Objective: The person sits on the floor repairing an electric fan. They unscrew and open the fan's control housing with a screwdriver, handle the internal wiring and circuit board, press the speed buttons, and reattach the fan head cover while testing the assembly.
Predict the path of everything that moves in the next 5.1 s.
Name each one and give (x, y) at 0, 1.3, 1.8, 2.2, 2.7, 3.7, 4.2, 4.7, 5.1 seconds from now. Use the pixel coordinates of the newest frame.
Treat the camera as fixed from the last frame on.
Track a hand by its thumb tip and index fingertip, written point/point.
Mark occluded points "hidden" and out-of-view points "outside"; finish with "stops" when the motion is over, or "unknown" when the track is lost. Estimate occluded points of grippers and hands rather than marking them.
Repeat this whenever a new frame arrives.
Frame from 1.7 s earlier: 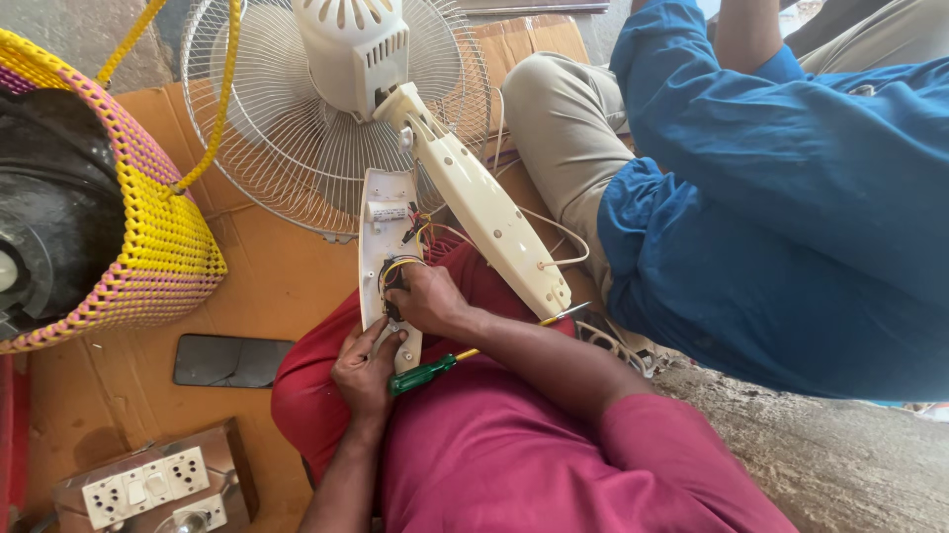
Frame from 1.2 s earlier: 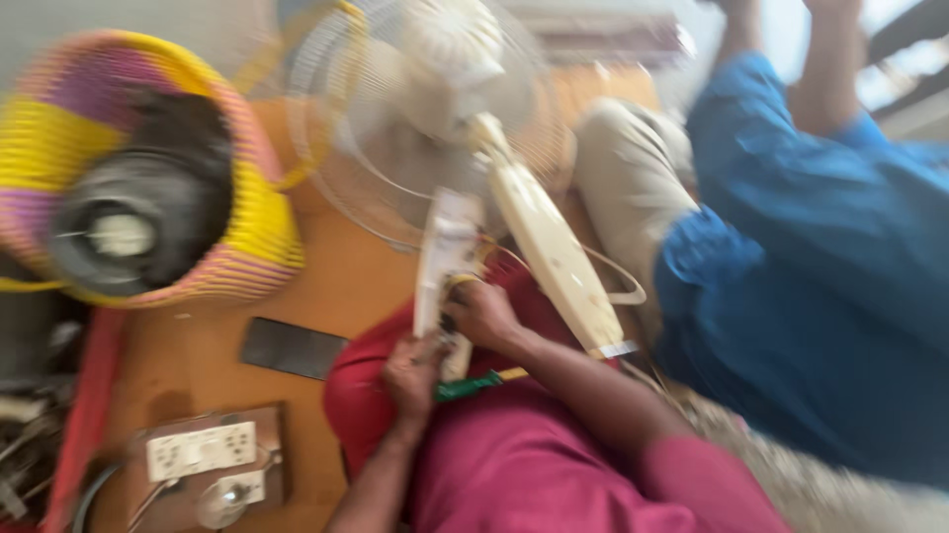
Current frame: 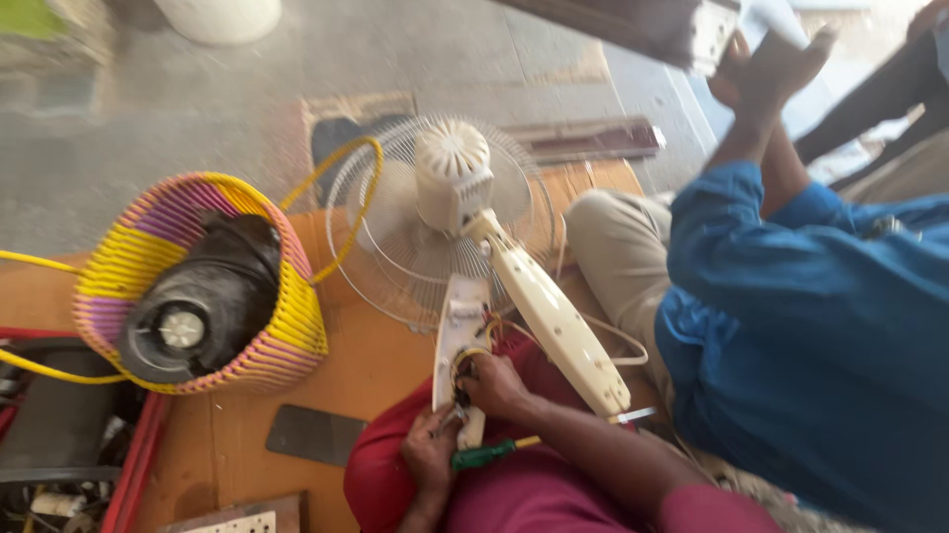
cream fan control panel cover with buttons and wiring: (461, 360) (447, 328) (442, 316) (441, 316) (458, 320) (471, 320) (480, 315) stops
green-handled screwdriver with yellow shaft: (534, 440) (534, 440) (534, 440) (534, 440) (495, 442) (795, 317) (741, 306) (686, 295) (671, 292)
left hand: (461, 419)/(450, 403) (440, 391)/(433, 380) (442, 375)/(435, 362) (440, 375)/(433, 362) (460, 386)/(444, 372) (482, 373)/(475, 359) (495, 363)/(480, 345) stops
right hand: (460, 381)/(467, 371) (444, 356)/(449, 347) (441, 342)/(447, 329) (442, 344)/(446, 333) (483, 413)/(480, 397) (787, 292)/(785, 261) (742, 272)/(735, 272) (683, 255)/(668, 269) (661, 252)/(654, 266)

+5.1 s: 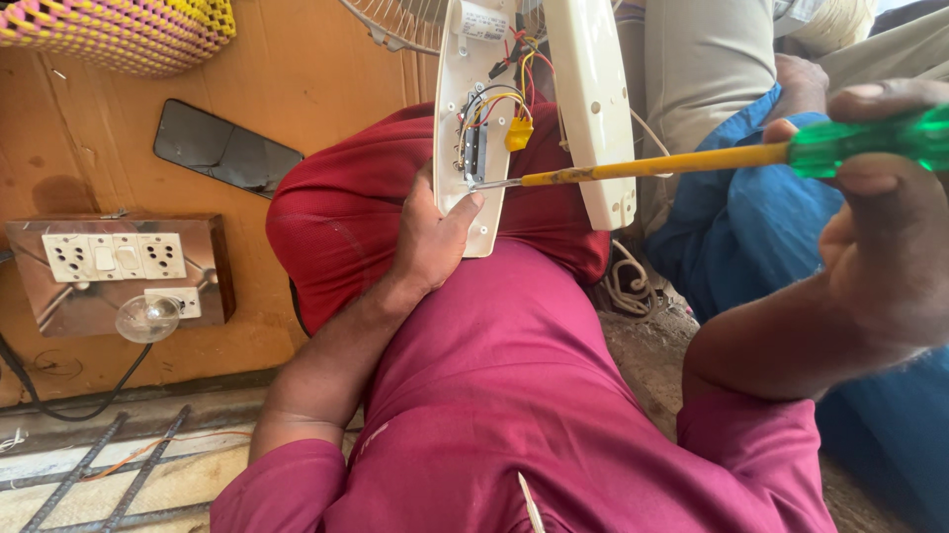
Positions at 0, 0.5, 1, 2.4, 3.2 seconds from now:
green-handled screwdriver with yellow shaft: (734, 157) (707, 192) (730, 172) (861, 45) (736, 20)
left hand: (476, 195)/(461, 159) (475, 198)/(461, 161) (479, 211)/(470, 179) stops
right hand: (870, 175)/(828, 184) (907, 210)/(922, 171) (923, 160)/(927, 143) outside (865, 1)/outside

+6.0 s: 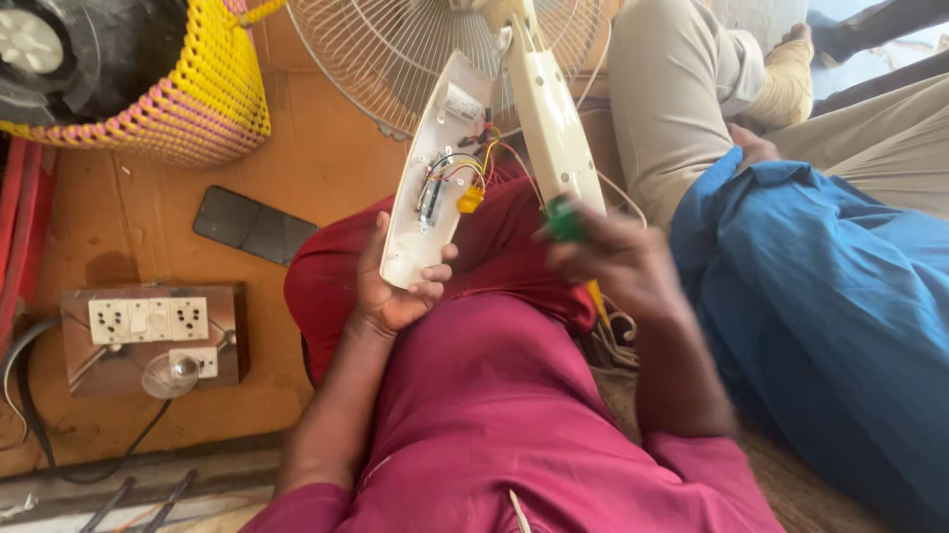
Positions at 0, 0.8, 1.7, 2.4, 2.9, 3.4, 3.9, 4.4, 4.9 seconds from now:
cream fan control panel cover with buttons and wiring: (437, 170) (505, 162) (507, 173) stops
green-handled screwdriver with yellow shaft: (584, 274) (565, 287) stops
left hand: (382, 218)/(449, 222) (507, 276)/(481, 215) (510, 288)/(482, 229) stops
right hand: (585, 247)/(570, 200) (512, 215)/(506, 161) (519, 185)/(518, 163) (526, 190)/(519, 169) (548, 174)/(519, 164) (528, 182)/(521, 170) (511, 200)/(517, 170) (517, 188)/(518, 170) (517, 191)/(514, 170)

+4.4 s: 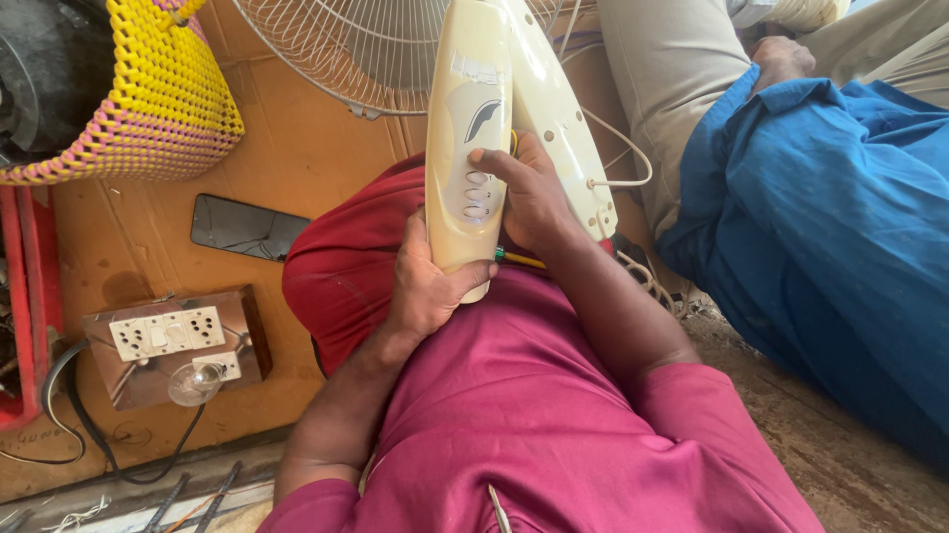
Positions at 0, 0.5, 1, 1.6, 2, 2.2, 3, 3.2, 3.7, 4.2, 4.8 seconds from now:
cream fan control panel cover with buttons and wiring: (469, 148) (468, 145) (462, 145) (460, 146) (463, 146) (461, 146) (459, 144) (457, 144) (434, 145) (410, 147) (394, 144)
left hand: (492, 265)/(454, 209) (491, 264)/(452, 205) (487, 262)/(449, 207) (488, 262)/(448, 205) (489, 262)/(451, 204) (489, 263)/(449, 202) (488, 261)/(449, 204) (486, 261)/(451, 204) (459, 244)/(444, 211) (386, 227)/(424, 205) (371, 224)/(408, 204)
right hand: (482, 157)/(486, 135) (483, 160)/(482, 135) (472, 190)/(479, 130) (472, 202)/(471, 127) (478, 163)/(470, 132) (475, 154)/(475, 133) (471, 150)/(466, 136) (473, 156)/(469, 142) (485, 244)/(469, 204) (464, 241)/(459, 210) (407, 137)/(410, 133)

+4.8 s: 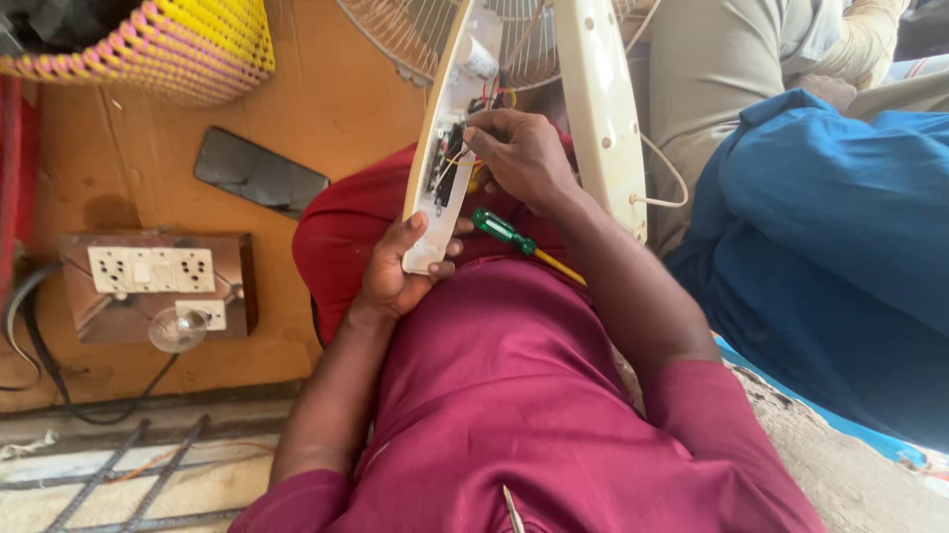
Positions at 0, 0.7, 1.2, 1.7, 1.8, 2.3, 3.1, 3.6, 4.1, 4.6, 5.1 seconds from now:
cream fan control panel cover with buttons and wiring: (451, 136) (444, 118) (441, 120) (442, 137) (445, 141) (463, 155) stops
green-handled screwdriver with yellow shaft: (560, 268) (560, 268) (560, 268) (560, 268) (490, 256) (593, 271) (684, 221) (678, 222) (669, 218) (672, 239) (680, 227)
left hand: (413, 214)/(448, 197) (390, 181)/(434, 185) (391, 178)/(433, 187) (384, 195)/(440, 196) (389, 199)/(439, 196) (447, 212)/(468, 208) (460, 217)/(477, 214) stops
right hand: (468, 132)/(467, 127) (419, 157)/(442, 155) (418, 162)/(430, 148) (482, 191)/(486, 172) (490, 234)/(496, 206) (621, 260)/(622, 235) (805, 234)/(819, 190) (793, 230)/(827, 169) (801, 239)/(796, 239) (883, 294)/(866, 311) (875, 245)/(863, 282)

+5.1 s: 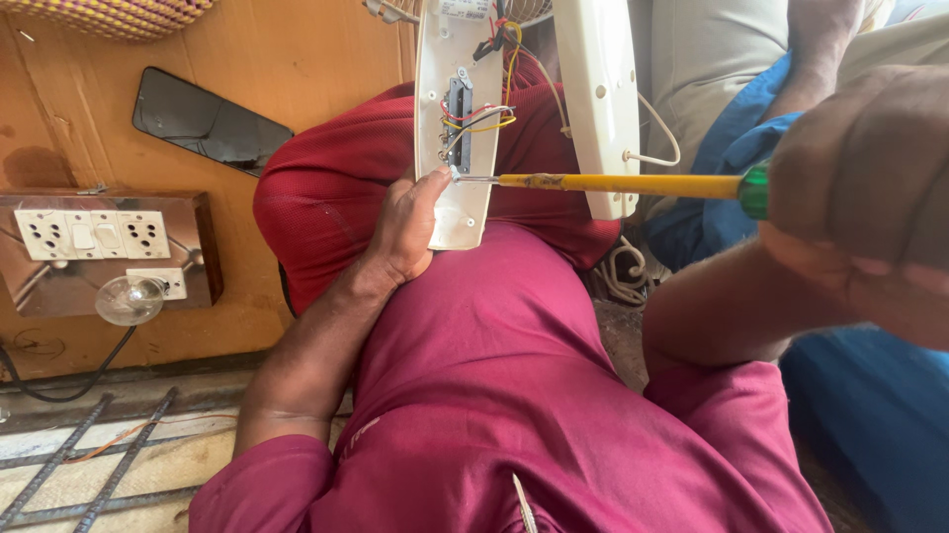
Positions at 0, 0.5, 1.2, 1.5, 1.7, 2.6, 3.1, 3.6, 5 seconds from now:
cream fan control panel cover with buttons and wiring: (458, 101) (458, 103) (457, 106) (457, 104) (456, 96) (444, 83) (442, 82) (439, 86) (439, 99)
green-handled screwdriver with yellow shaft: (697, 185) (690, 214) (682, 199) (685, 191) (700, 158) outside outside outside hidden
left hand: (442, 170)/(465, 171) (442, 171)/(464, 173) (439, 173)/(462, 172) (439, 173)/(462, 173) (443, 176)/(458, 164) (443, 180)/(440, 162) (442, 179)/(437, 164) (443, 180)/(431, 162) (443, 185)/(429, 175)
right hand: (915, 207)/(892, 246) (935, 171)/(879, 206) outside/(908, 282) outside/(922, 236) outside outside outside outside unknown

